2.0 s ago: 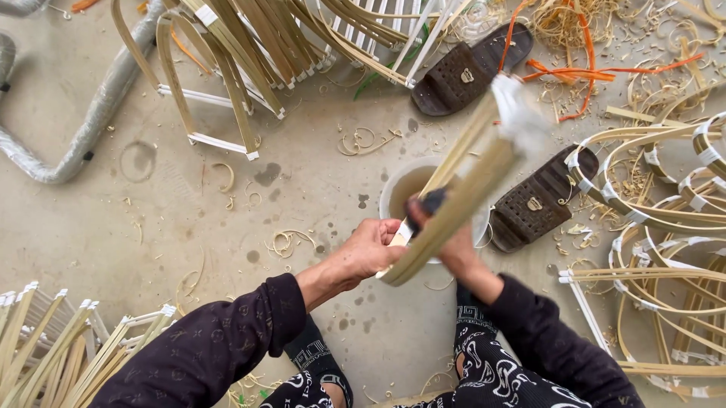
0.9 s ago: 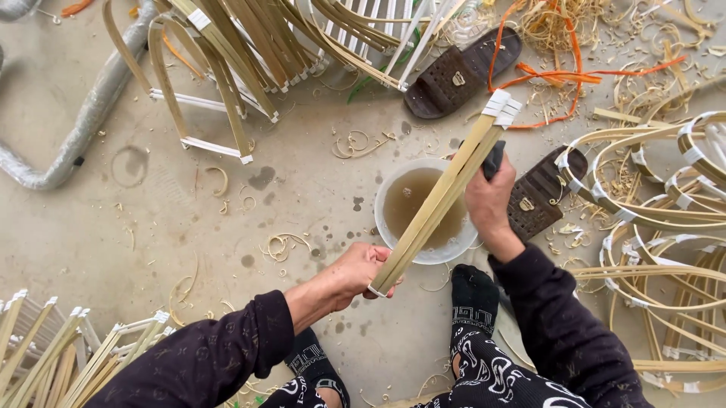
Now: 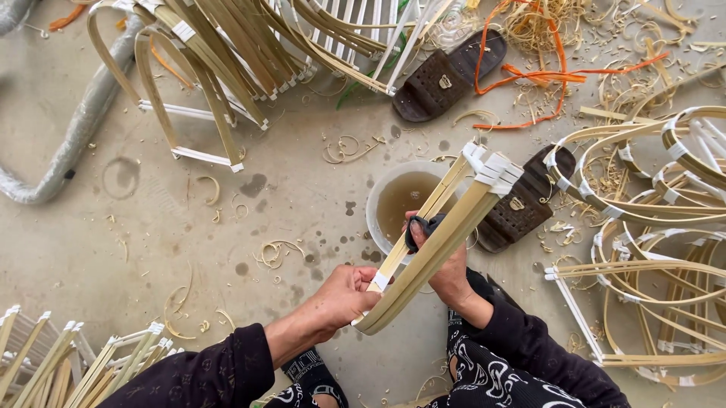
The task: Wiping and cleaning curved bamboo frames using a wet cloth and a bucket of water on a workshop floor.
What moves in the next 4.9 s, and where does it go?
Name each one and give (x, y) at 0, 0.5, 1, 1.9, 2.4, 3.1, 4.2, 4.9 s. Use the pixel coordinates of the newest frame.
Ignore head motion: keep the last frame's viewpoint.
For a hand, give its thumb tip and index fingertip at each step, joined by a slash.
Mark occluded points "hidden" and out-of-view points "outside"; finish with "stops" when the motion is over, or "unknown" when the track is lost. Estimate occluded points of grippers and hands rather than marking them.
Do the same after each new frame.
curved bamboo frame with white crossbars: (440, 232) (414, 273) (439, 265) (401, 286) (429, 263) (403, 280) (438, 225) (448, 229)
dark wet cloth: (423, 230) (403, 254) (412, 258) (421, 253) (417, 250) (400, 257) (401, 244) (403, 250)
left hand: (385, 298)/(396, 285) (391, 202)/(394, 167) (381, 208)/(387, 188) (367, 210)/(359, 197) (375, 206)/(366, 193) (339, 187)/(347, 179) (310, 197)/(307, 157) (354, 226)/(345, 224)
right hand: (413, 224)/(409, 216) (388, 252)/(384, 250) (395, 259)/(393, 260) (400, 261)/(402, 259) (399, 252)/(400, 254) (402, 253)/(396, 245) (385, 244)/(383, 247) (387, 250)/(383, 251)

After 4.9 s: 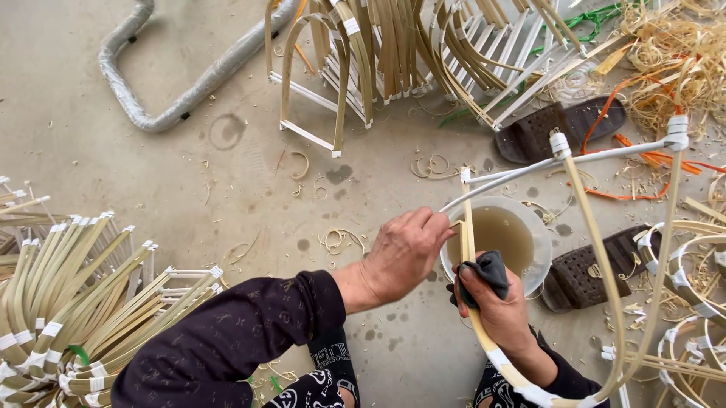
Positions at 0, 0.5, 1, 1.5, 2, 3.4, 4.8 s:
curved bamboo frame with white crossbars: (561, 266) (561, 247) (558, 241) (567, 254) (297, 91) (193, 141) (193, 141)
curved bamboo frame with white crossbars: (313, 87) (313, 87) (313, 87) (313, 87) (313, 87) (311, 196) (340, 230)
dark wet cloth: (482, 277) (493, 281) (490, 279) (498, 275) (486, 266) (489, 251) (518, 269)
left hand: (448, 237)/(440, 233) (436, 233)/(435, 225) (442, 231)/(427, 227) (494, 262)/(488, 257) (291, 148)/(296, 141) (290, 227)/(301, 217) (320, 276)/(324, 283)
right hand: (466, 271)/(460, 271) (486, 269)/(475, 276) (483, 270)/(471, 277) (478, 260)/(470, 267) (485, 253)/(461, 243) (478, 248)/(487, 252) (511, 255)/(511, 263)

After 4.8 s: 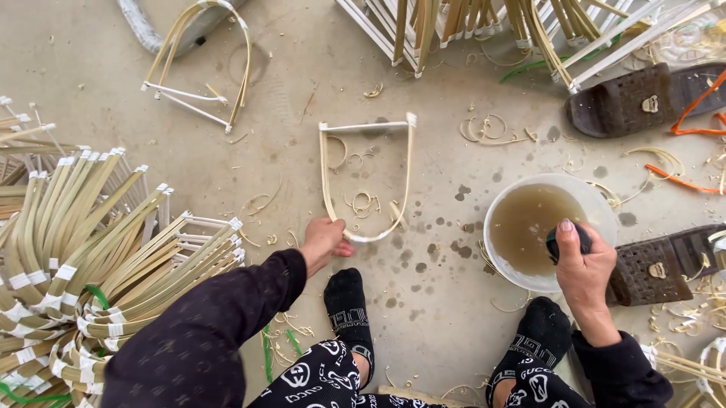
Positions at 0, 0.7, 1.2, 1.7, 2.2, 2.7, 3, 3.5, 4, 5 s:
curved bamboo frame with white crossbars: (366, 178) (499, 173) (666, 260) (690, 254) (701, 253) (678, 266) (672, 265) (680, 264) (682, 300) (567, 237)
dark wet cloth: (567, 241) (565, 235) (593, 216) (573, 228) (583, 224) (555, 240) (555, 237) (571, 240) (548, 243) (515, 244)
left hand: (342, 225)/(345, 232) (413, 222)/(429, 222) (508, 248)/(523, 240) (526, 243)/(540, 235) (525, 238)/(541, 228) (523, 235)/(547, 224) (525, 235)/(547, 222) (526, 239)/(545, 225) (536, 239)/(563, 203) (483, 283)/(498, 256)
right hand: (564, 226)/(560, 233) (557, 233)/(564, 217) (574, 203)/(589, 195) (569, 215)/(579, 209) (562, 220)/(572, 207) (550, 226)/(555, 212) (543, 231)/(549, 216) (559, 234)/(563, 220) (538, 234)/(538, 221) (527, 228)/(524, 234)

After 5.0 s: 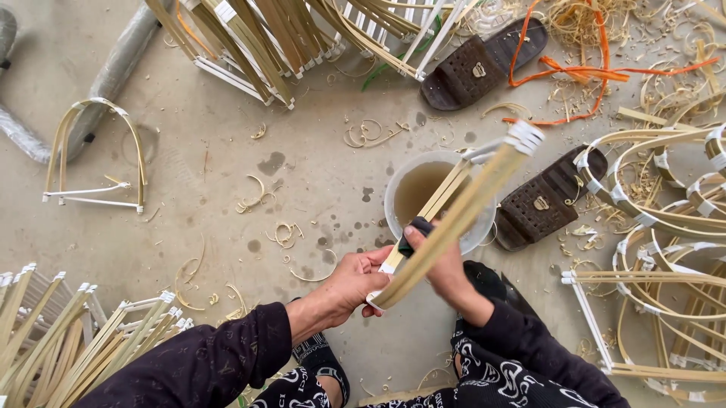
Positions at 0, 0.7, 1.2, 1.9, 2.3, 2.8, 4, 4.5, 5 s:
curved bamboo frame with white crossbars: (448, 215) (448, 223) (448, 216) (450, 218) (471, 198) (463, 193) (484, 123) (511, 141) (501, 152)
dark wet cloth: (415, 235) (458, 189) (425, 223) (433, 217) (411, 239) (431, 209) (459, 215) (460, 151) (440, 177)
left hand: (391, 281)/(404, 250) (387, 283)/(399, 255) (390, 280)/(403, 254) (390, 285)/(399, 251) (394, 267)/(407, 236) (399, 263)/(409, 237) (407, 228)/(412, 184) (434, 246)/(443, 199) (429, 250)/(438, 202)
right hand: (419, 218)/(421, 223) (456, 178)/(447, 186) (436, 203)/(428, 202) (438, 198)/(430, 192) (404, 227)/(397, 224) (427, 199)/(425, 192) (458, 193)/(441, 193) (446, 144)/(449, 152) (428, 176)/(423, 188)

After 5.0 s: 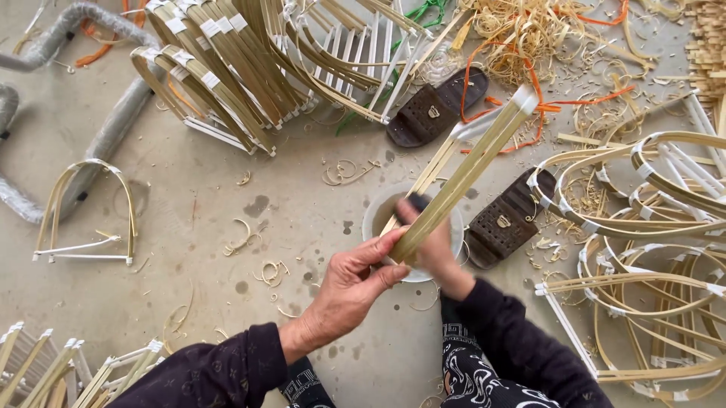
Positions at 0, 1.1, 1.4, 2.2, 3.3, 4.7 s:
curved bamboo frame with white crossbars: (456, 179) (429, 170) (435, 173) (433, 161) (410, 181) (388, 193)
dark wet cloth: (413, 206) (389, 219) (462, 168) hidden (408, 218) (401, 231)
left hand: (404, 271)/(408, 228) (393, 277)/(397, 234) (371, 255)/(391, 232) (372, 240)/(387, 229) (374, 248)/(373, 229) (352, 261)/(349, 240)
right hand: (402, 206)/(400, 218) (391, 213)/(387, 217) (449, 148)/(446, 156) (373, 231)/(367, 230) (401, 210)/(399, 204) (413, 240)/(397, 214)

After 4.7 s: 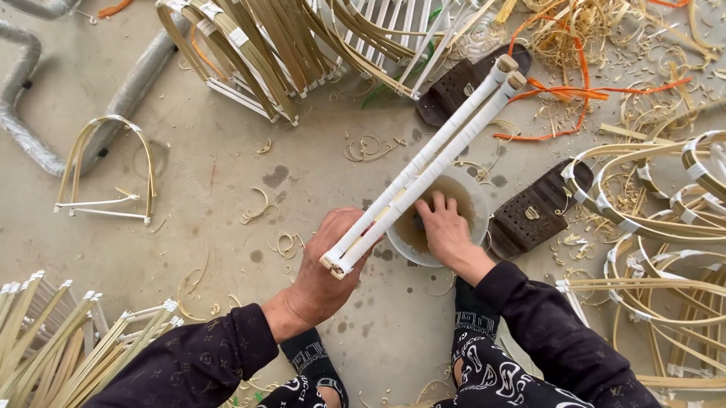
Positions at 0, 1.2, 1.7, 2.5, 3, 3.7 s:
curved bamboo frame with white crossbars: (420, 176) (430, 181) (441, 178) (435, 160) (460, 159) (413, 231)
dark wet cloth: (421, 218) (449, 213) (423, 194) (442, 197) (495, 153) (453, 184)
left hand: (375, 243)/(375, 221) (376, 255)/(381, 229) (397, 262)/(400, 242) (404, 247)/(390, 241) (421, 256)/(407, 246) (399, 264)/(393, 258)
right hand: (433, 228)/(418, 200) (440, 211)/(440, 210) (419, 198)/(421, 201) (429, 196)/(440, 185) (465, 149)/(482, 137) (442, 189)/(464, 161)

